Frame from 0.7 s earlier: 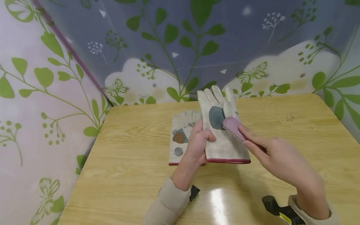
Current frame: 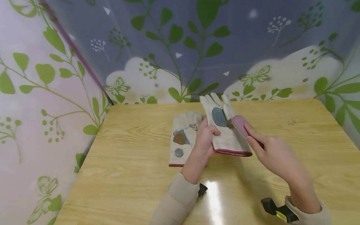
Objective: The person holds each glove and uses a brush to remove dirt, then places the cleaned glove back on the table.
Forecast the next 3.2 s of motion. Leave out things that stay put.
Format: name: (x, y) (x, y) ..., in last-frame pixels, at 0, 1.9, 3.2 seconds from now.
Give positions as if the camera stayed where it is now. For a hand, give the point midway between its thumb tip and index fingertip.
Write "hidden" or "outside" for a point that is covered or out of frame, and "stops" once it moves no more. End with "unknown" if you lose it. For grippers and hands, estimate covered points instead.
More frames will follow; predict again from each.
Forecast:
white work glove with red cuff trim: (223, 127) (239, 117) (212, 123)
pink scrub brush: (241, 126) hidden (220, 110)
left hand: (216, 120) (224, 113) (209, 120)

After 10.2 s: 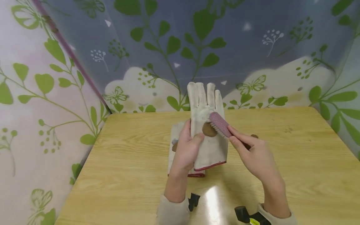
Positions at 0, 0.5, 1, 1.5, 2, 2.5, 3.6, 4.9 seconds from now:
white work glove with red cuff trim: (208, 129) (212, 130) (217, 137) (205, 128) (217, 132) (231, 141) (201, 127) (206, 131)
pink scrub brush: (222, 126) (221, 124) (225, 120) (235, 122) (229, 122) (243, 112) (229, 124) (229, 130)
left hand: (200, 123) (201, 123) (208, 126) (196, 121) (207, 124) (220, 132) (193, 120) (197, 125)
right hand: (228, 131) (231, 130) (229, 126) (236, 129) (234, 128) (241, 121) (230, 133) (235, 135)

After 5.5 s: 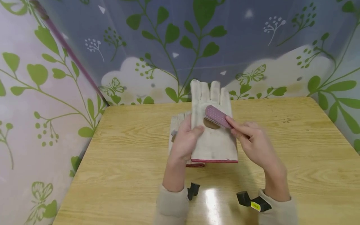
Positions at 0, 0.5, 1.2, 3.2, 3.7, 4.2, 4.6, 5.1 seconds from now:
pink scrub brush: (219, 117) (218, 114) (216, 112) (221, 116) (217, 121) (213, 119) (212, 117) (218, 114)
left hand: (199, 117) (207, 119) unknown
right hand: (229, 124) (227, 121) (227, 119) (231, 124) (230, 125) (225, 125) (217, 127) (221, 125)

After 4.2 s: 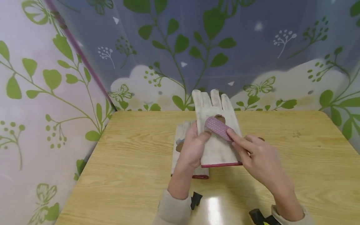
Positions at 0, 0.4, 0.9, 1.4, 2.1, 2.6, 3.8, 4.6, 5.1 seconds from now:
pink scrub brush: (220, 129) (218, 127) (224, 125) (233, 119) (225, 127) hidden (233, 126) (223, 131) (221, 121)
right hand: (232, 135) (224, 138) (227, 135) (236, 134) (233, 137) unknown

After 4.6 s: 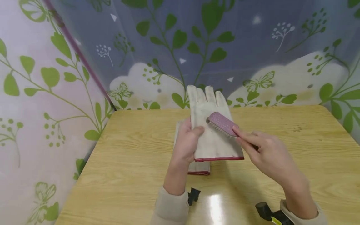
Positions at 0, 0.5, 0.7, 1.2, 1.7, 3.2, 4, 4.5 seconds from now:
white work glove with red cuff trim: (214, 128) (217, 128) (210, 127) (220, 124) (215, 123) (226, 127) (226, 125) (229, 126)
pink scrub brush: (223, 125) (220, 115) (218, 121) (229, 121) (224, 126) (228, 111) (234, 111) (239, 120)
left hand: (205, 121) (207, 117) (200, 116) (209, 114) (202, 114) (217, 118) (214, 117) (214, 118)
right hand: (232, 134) (225, 129) (225, 131) (236, 129) (228, 134) (229, 123) (237, 123) (243, 132)

